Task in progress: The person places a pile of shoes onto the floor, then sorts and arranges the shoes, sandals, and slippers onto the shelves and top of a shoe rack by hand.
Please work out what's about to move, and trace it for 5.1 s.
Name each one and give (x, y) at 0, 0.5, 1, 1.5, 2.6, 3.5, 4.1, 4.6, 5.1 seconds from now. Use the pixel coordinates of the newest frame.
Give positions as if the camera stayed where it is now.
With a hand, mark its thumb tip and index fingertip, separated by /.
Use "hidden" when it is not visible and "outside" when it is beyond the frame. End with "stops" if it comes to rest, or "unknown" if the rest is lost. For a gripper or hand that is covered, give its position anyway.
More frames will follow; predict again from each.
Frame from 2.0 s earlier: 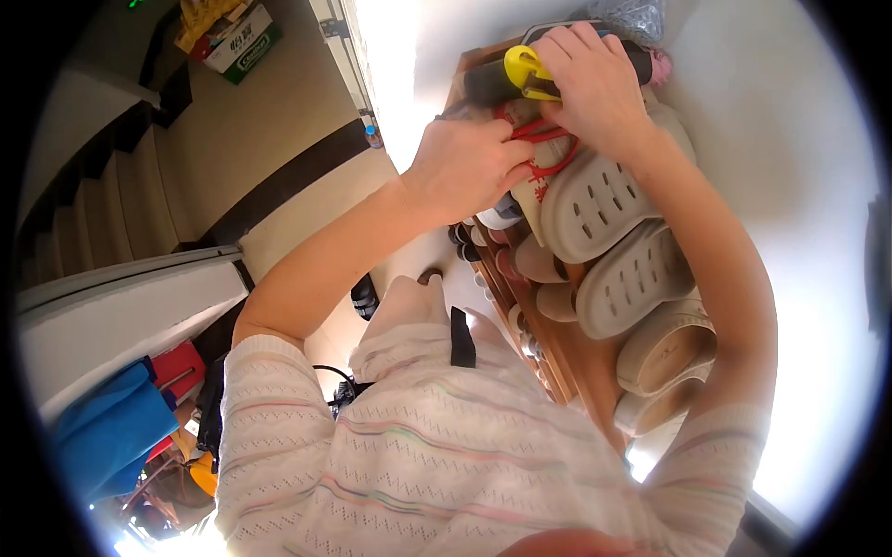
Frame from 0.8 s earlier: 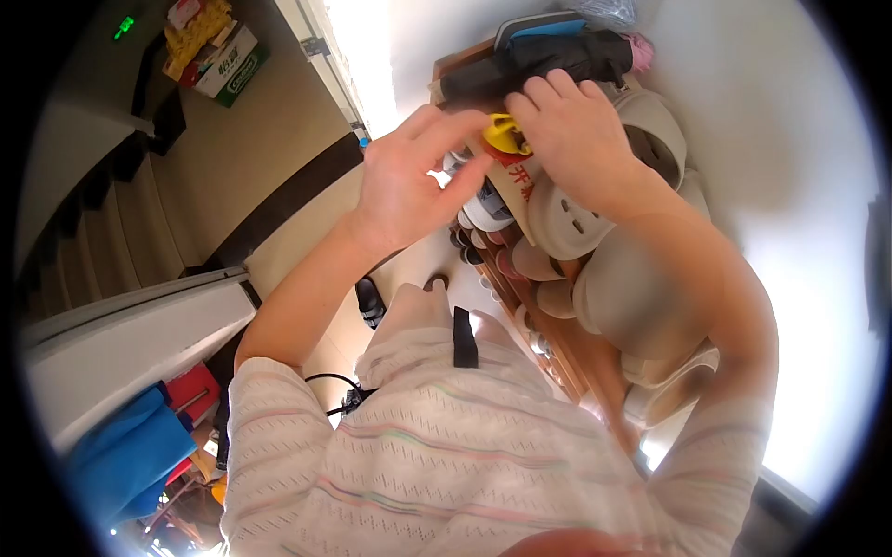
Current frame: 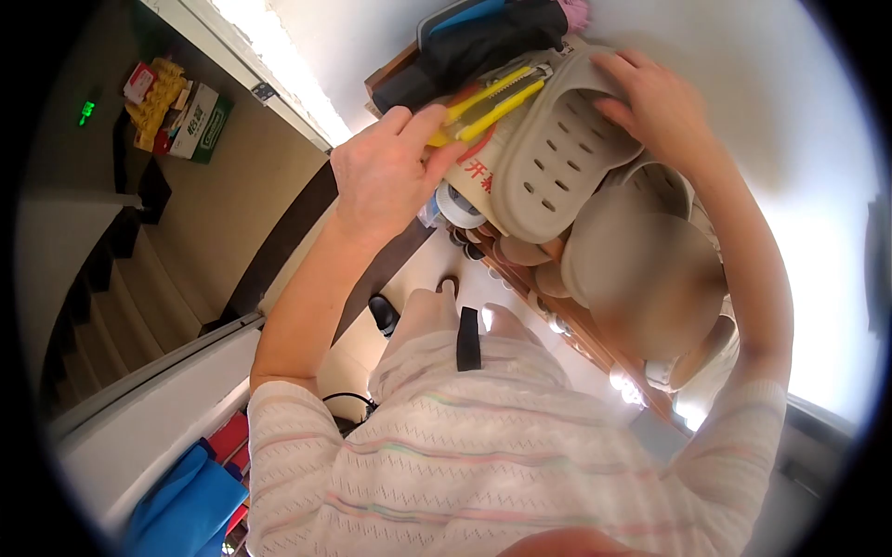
gray perforated slipper: (560, 146) (548, 141) (566, 129) stops
gray perforated slipper: (627, 240) (627, 240) (627, 240) (637, 216) (639, 218) (651, 224) stops
beige lace-up mule: (681, 298) (681, 298) (681, 298) (681, 298) (695, 278) (697, 284) (699, 288) stops
beige lace-up mule: (697, 351) (697, 351) (697, 351) (697, 351) (697, 351) (701, 334) (693, 326) (695, 329) (698, 333)
left hand: (459, 145)/(443, 123) (466, 134)/(434, 120) (507, 226)/(511, 167) (506, 218)/(515, 169) (576, 300)/(601, 282) (594, 321)/(631, 307) (642, 343)/(666, 340) stops
right hand: (611, 99)/(607, 65) (610, 82)/(587, 60) (680, 174)/(680, 134) (683, 177)/(681, 155) (729, 260)/(725, 239) (744, 324)/(754, 293) (738, 331)/(736, 322) (736, 330)/(740, 306) (735, 333)/(741, 310)

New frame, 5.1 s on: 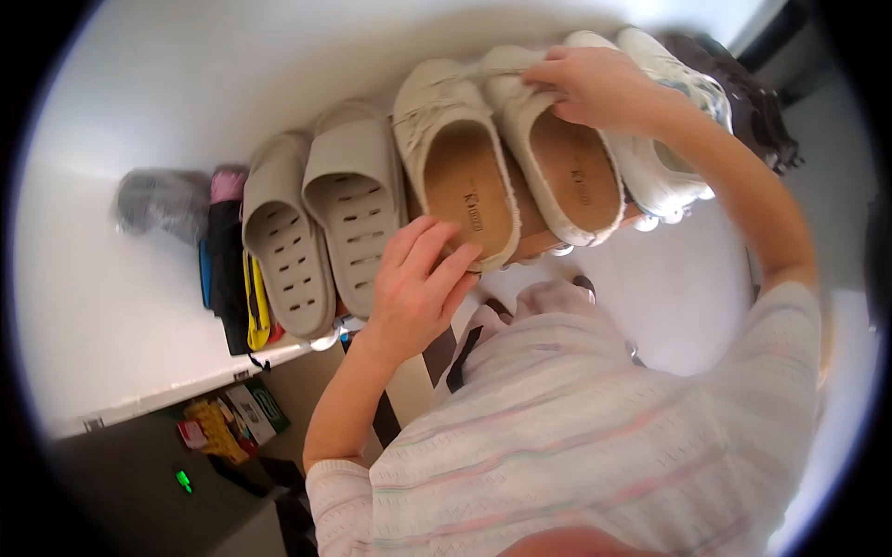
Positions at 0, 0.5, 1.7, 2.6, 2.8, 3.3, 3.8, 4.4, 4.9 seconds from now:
beige lace-up mule: (457, 164) (451, 185) (429, 178) (438, 165) (444, 163) (448, 161) (455, 161) stops
white sneaker with blue trim: (648, 153) (648, 153) (648, 153) (648, 153) (648, 153) (648, 153) (636, 117) stops
left hand: (464, 276)/(470, 249) (395, 256)/(394, 222) (389, 252)/(384, 221) (442, 277)/(432, 233) (473, 276)/(468, 236) (474, 275)/(472, 241) (483, 276)/(478, 243) (490, 273)/(489, 243) (494, 271)/(497, 241)
right hand: (564, 102)/(537, 82) (386, 132)/(373, 118) (419, 127)/(385, 135) (548, 97)/(515, 79) (545, 93)/(515, 75) (539, 96)/(506, 81) (652, 160)/(674, 159) (651, 157)/(668, 160) (642, 163)/(660, 167)

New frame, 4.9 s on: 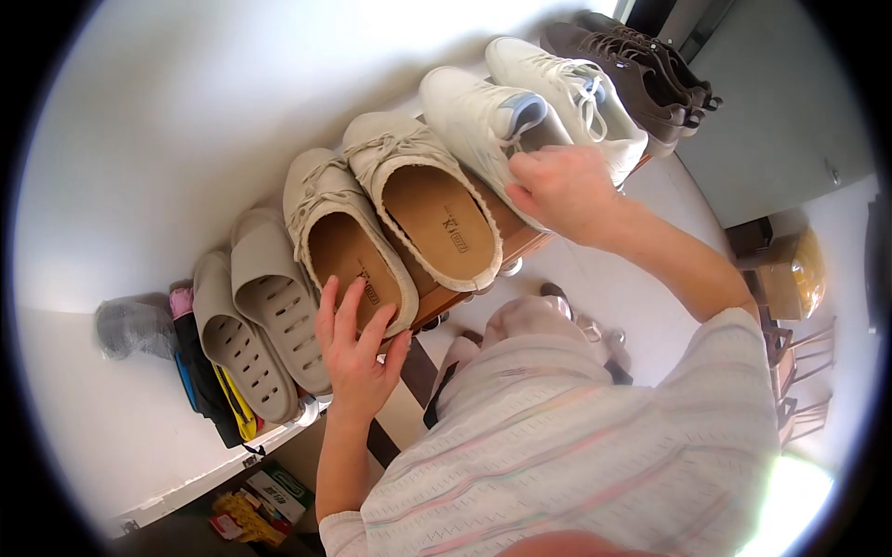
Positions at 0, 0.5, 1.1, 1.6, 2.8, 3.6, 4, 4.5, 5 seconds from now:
white sneaker with blue trim: (495, 142) (518, 137) (527, 129) (513, 137) (529, 201) stops
white sneaker with blue trim: (569, 106) (569, 104) (571, 101) (567, 111) (593, 154) stops
left hand: (402, 334)/(391, 310) (522, 281)/(521, 240) (589, 204)/(578, 174) (582, 209)/(569, 191) (414, 309)/(408, 290) (608, 377)/(602, 369) (617, 405)/(613, 401) (529, 456)/(529, 452) (496, 428)/(491, 423)
right hand: (514, 187)/(536, 183) (626, 172)/(624, 138) (635, 167)/(633, 147) (625, 162)/(628, 150) (627, 254)/(618, 244) (659, 288)/(653, 290) (656, 299)/(654, 299) (618, 423)/(622, 421) (534, 403)/(538, 403)

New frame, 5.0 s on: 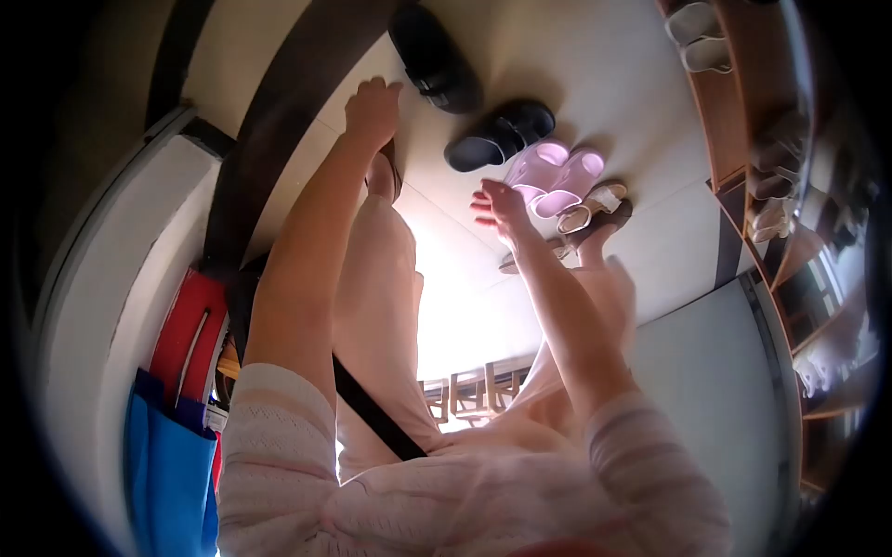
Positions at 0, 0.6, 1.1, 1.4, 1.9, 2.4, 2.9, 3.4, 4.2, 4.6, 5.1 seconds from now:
black slide slipper: (433, 58) (427, 71) (515, 145) (737, 321) (806, 492) hidden hidden hidden hidden hidden hidden
black slide slipper: (499, 135) (500, 131) (639, 237) (801, 353) (837, 294) (741, 456) (806, 472) hidden hidden hidden hidden
left hand: (390, 106)/(398, 88) (420, 103)/(412, 95) (510, 171)/(491, 178) (717, 354)/(711, 349) (791, 505)/(790, 499) unknown
right hand: (486, 179)/(480, 183) (494, 161)/(513, 148) (640, 286)/(653, 262) (791, 415)/(814, 390) (853, 333)/(865, 322) (743, 492)/(765, 489) unknown

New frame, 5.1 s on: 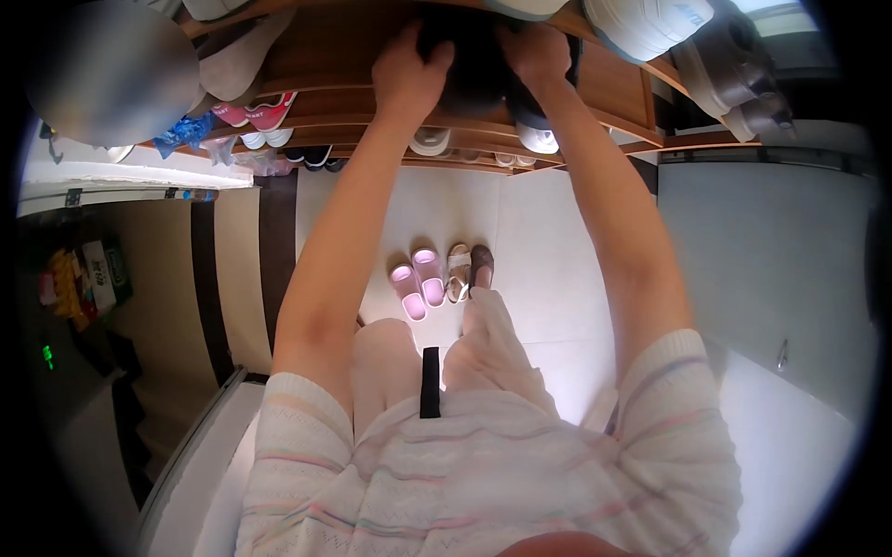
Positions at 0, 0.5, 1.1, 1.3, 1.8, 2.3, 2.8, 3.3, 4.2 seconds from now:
black slide slipper: (538, 86) (647, 113) (648, 107) (645, 105) (648, 66) hidden hidden hidden hidden
black slide slipper: (467, 63) (594, 69) (594, 69) (594, 69) (594, 69) hidden hidden hidden hidden
pink slide slipper: (407, 292) (407, 292) (407, 292) (407, 292) (407, 292) (407, 292) (405, 283) (397, 268) (428, 227)
pink slide slipper: (428, 277) (428, 277) (428, 277) (428, 277) (428, 277) (428, 277) (429, 269) (427, 257) (460, 262)
left hand: (444, 44)/(418, 23) (425, 252)/(425, 237) (404, 309)/(403, 301) (400, 315)/(399, 307) (389, 322)/(388, 317) (404, 321)/(406, 320) (414, 294)/(419, 292) (410, 281)/(417, 280) (434, 249)/(437, 249)
right hand: (492, 27)/(518, 31) (629, 54)/(646, 46) (621, 52)/(642, 48) (628, 56)/(637, 66) (688, 86)/(680, 85) (449, 291)/(451, 295) (425, 274)/(426, 280) (421, 271)/(419, 277) (497, 338)/(499, 326)

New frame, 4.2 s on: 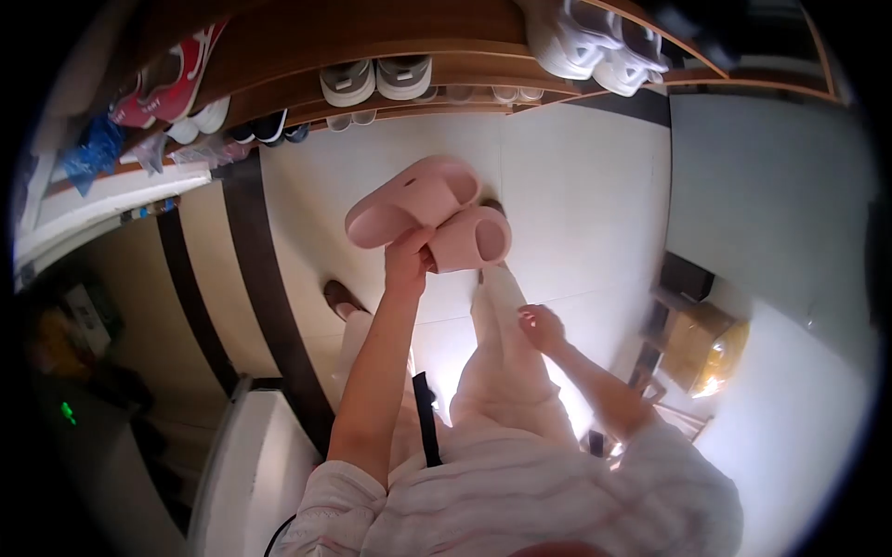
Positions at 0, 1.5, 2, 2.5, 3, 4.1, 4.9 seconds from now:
pink slide slipper: (413, 201) (504, 102) (500, 87) (488, 81) (472, 81) (520, 98) (492, 77)
pink slide slipper: (463, 240) (551, 89) (550, 86) (541, 85) (526, 86) (550, 94) (529, 72)
left hand: (426, 229)/(431, 228) (520, 77)/(527, 61) (516, 44)/(516, 32) (494, 32)/(494, 19) (473, 21)/(477, 10) (535, 67)/(526, 55) (527, 29)/(513, 15)
right hand: (520, 321)/(520, 306) (555, 302)/(553, 296) stops

